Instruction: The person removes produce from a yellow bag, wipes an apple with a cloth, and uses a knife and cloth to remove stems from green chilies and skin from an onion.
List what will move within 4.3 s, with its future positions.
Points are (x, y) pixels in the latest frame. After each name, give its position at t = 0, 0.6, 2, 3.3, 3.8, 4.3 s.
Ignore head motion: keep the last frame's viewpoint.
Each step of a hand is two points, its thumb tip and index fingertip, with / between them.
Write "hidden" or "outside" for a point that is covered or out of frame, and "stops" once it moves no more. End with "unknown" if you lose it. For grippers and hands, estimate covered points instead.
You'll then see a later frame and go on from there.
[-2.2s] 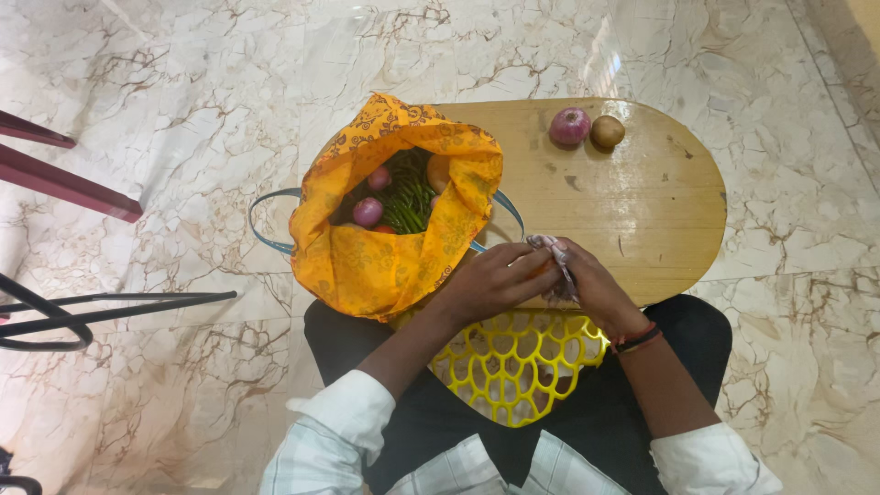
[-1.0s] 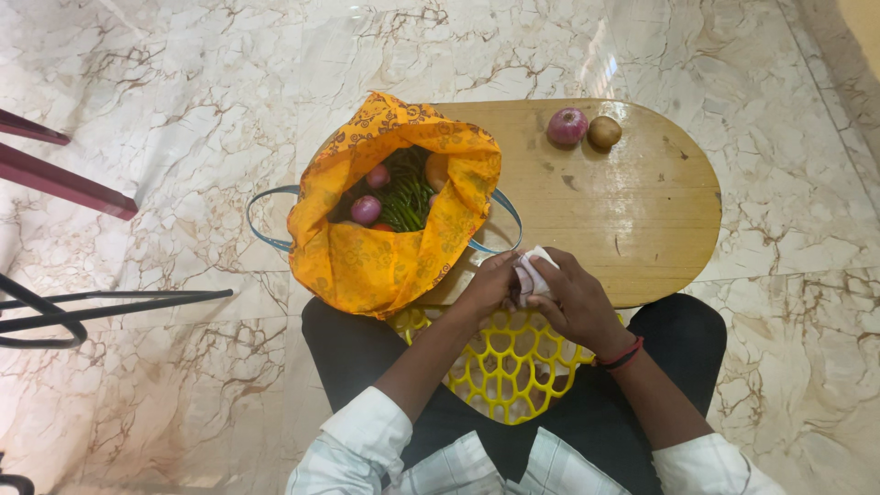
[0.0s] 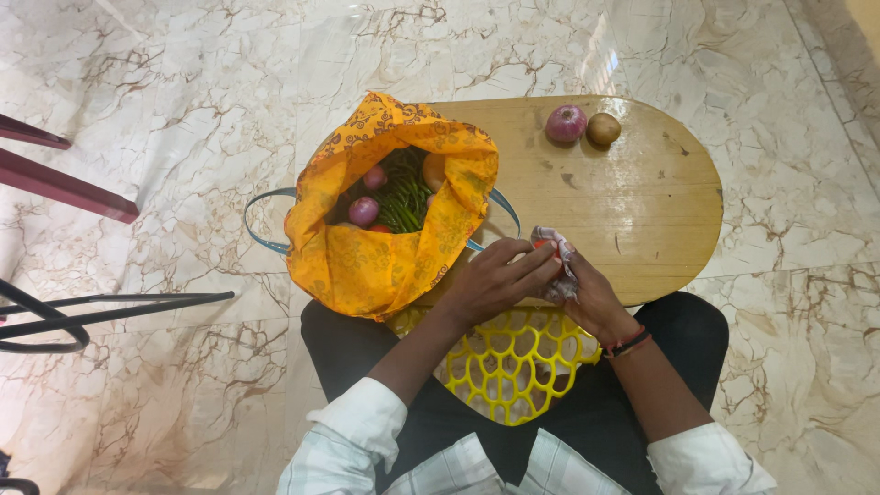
red tomato: (546, 256) (550, 246) (546, 213) (539, 186) (561, 157) (561, 157)
small white cloth: (558, 261) (571, 245) (563, 221) (551, 189) (569, 195) (661, 200)
oval wooden table: (525, 202) (525, 202) (525, 202) (525, 202) (525, 202) (456, 210)
yellow patterned bag: (388, 208) (388, 208) (388, 208) (388, 208) (336, 214) (332, 219)
left hand: (536, 284)/(557, 258) (561, 276)/(543, 226) (548, 256)/(537, 201) (515, 234)/(505, 199) (247, 234)/(207, 250) (255, 248)/(269, 264)
right hand: (572, 246)/(542, 236) (576, 239)/(562, 220) (554, 218)/(545, 199) (540, 200)/(556, 177) (564, 206)/(569, 185) (651, 202)/(657, 195)

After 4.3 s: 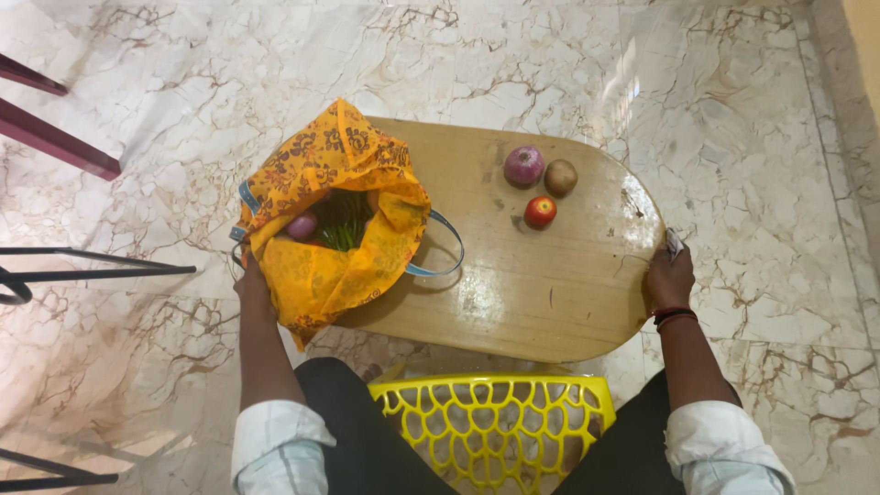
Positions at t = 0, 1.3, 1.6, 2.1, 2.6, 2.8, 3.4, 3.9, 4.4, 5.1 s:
small white cloth: (674, 242) (714, 240) (711, 240) (698, 239) (703, 232) (699, 234) (643, 219) (602, 235) (603, 239) (583, 240)
oval wooden table: (461, 239) (500, 246) (500, 241) (497, 243) (501, 241) (503, 239) (525, 236) stops
yellow patterned bag: (333, 223) (376, 244) (375, 235) (369, 238) (371, 238) (375, 236) (399, 240) stops
left hand: (250, 246)/(263, 261) (299, 273)/(313, 271) (297, 263)/(308, 266) (293, 267)/(305, 269) (300, 270)/(301, 289) (304, 270)/(299, 290) (338, 251)/(322, 240) (434, 232)/(415, 226) (397, 235)/(395, 228) (536, 257)/(531, 247)
right hand: (663, 243)/(670, 236) (704, 239)/(709, 237) (701, 245)/(705, 243) (691, 243)/(698, 233) (695, 236)/(709, 223) (694, 242)/(701, 227) (642, 233)/(648, 211) (600, 239)/(595, 222) (602, 243)/(596, 229) (583, 249)/(579, 220)

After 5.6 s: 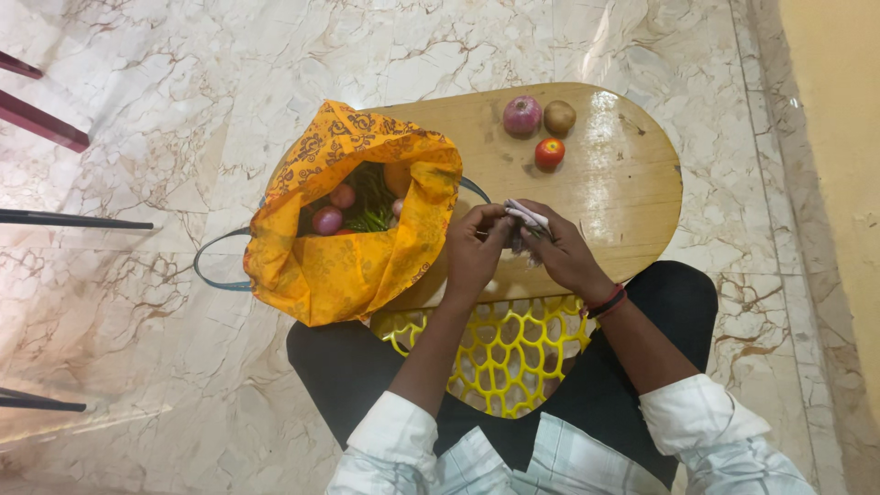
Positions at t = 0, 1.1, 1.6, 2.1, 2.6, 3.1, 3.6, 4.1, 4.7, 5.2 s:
small white cloth: (525, 221) (525, 229) (541, 220) (530, 235) (542, 235) (548, 238) (540, 234) (534, 233) (553, 223) (523, 247)
green chili: (495, 224) hidden (516, 229) (512, 225) (507, 222) (511, 224) (508, 230) (507, 232) (517, 229) hidden
left hand: (510, 218)/(512, 210) (511, 236)/(515, 230) (510, 236)/(509, 234) (509, 232)/(507, 228) (489, 221)/(485, 219) (494, 225)/(492, 226) (495, 228)/(489, 235) (493, 227)/(485, 236) (495, 242)/(492, 243) (508, 251)/(508, 237)
right hand: (524, 228)/(514, 202) (530, 235)/(515, 216) (540, 232)/(521, 213) (528, 229)/(509, 218) (537, 233)/(523, 222) (545, 237)/(530, 224) (540, 237)/(520, 223) (537, 236)/(513, 223) (549, 229)/(533, 216) (520, 250)/(502, 231)

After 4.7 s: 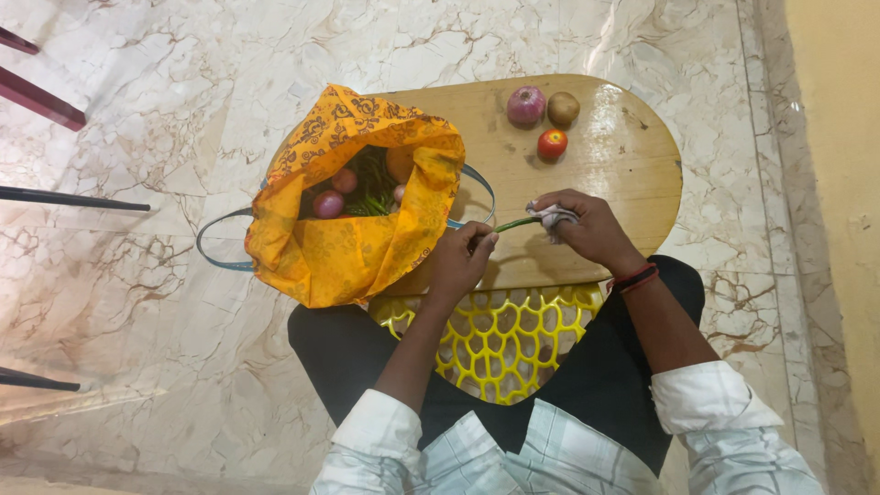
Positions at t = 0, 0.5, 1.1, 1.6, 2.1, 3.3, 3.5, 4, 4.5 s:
small white cloth: (554, 217) (524, 241) (529, 251) (537, 256) (543, 253) (509, 216) (527, 208) (532, 203) (537, 203)
green chili: (518, 223) hidden hidden (502, 234) (504, 233) (517, 207) (521, 200) (527, 206) (517, 216)
left hand: (496, 235)/(493, 236) (509, 244)/(510, 230) (497, 237)/(493, 230) (493, 238)/(487, 235) (488, 235)/(482, 236) (491, 218)/(500, 233) (496, 221)/(505, 230) (506, 231)/(509, 234) (504, 233)/(499, 233)
right hand: (551, 224)/(534, 210) (521, 243)/(504, 224) (521, 247)/(511, 238) (532, 250)/(524, 242) (537, 245)/(528, 238) (522, 237)/(511, 213) (540, 228)/(527, 200) stops

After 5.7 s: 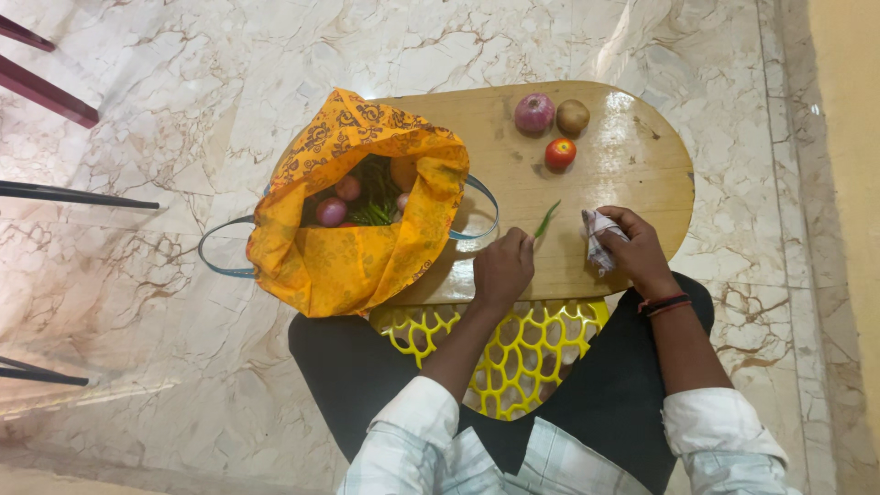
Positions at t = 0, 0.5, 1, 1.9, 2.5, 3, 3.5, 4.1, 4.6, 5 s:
red tomato: (560, 154) (560, 154) (562, 145) (617, 111) (606, 121) stops
small white cloth: (600, 237) (600, 231) (570, 189) (614, 156) (619, 169) (590, 210) (570, 212) stops
green chili: (546, 220) (522, 179) (506, 185) stops
left hand: (532, 240)/(525, 246) (531, 221)/(512, 216) (537, 234)/(516, 202) (537, 231)/(512, 199) (542, 241)/(523, 203) (546, 252)/(517, 215) (367, 201)/(345, 181) (340, 171)/(323, 158) (353, 215)/(317, 172) (342, 211)/(323, 196)
right hand: (599, 233)/(595, 213) (605, 224)/(596, 209) (549, 162)/(584, 143) (604, 135)/(627, 117) (611, 154)/(636, 120) (581, 190)/(601, 160) (567, 213)/(570, 187) (570, 213)/(570, 193) stops

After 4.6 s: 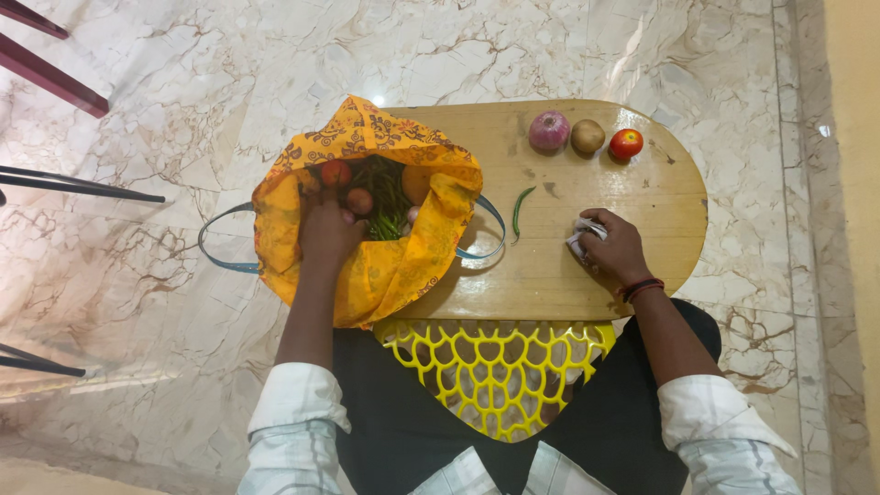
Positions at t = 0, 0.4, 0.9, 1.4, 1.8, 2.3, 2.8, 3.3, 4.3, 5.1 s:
small white cloth: (584, 238) (585, 237) (587, 240) (551, 230) (543, 246) (559, 240) (548, 259) (553, 232) (559, 224) (546, 256)
small purple onion: hidden (343, 215) (341, 212) (508, 241) (530, 252) (537, 248) (526, 228) (517, 237) (524, 237) (532, 247)
left hand: (365, 225)/(332, 181) (355, 221)/(337, 204) (355, 213)/(333, 193) (511, 249)/(505, 225) (534, 260)/(532, 236) (540, 262)/(536, 233) (534, 242)/(521, 214) (538, 251)/(514, 222) (540, 259)/(522, 218) (550, 265)/(537, 227)
right hand: (586, 235)/(586, 215) (586, 235)/(585, 217) (590, 235)/(588, 219) (560, 232)/(559, 214) (559, 263)/(546, 241) (571, 253)/(559, 226) (550, 262)/(546, 236) (555, 252)/(556, 232) (557, 232)/(560, 208) (551, 262)/(550, 253)

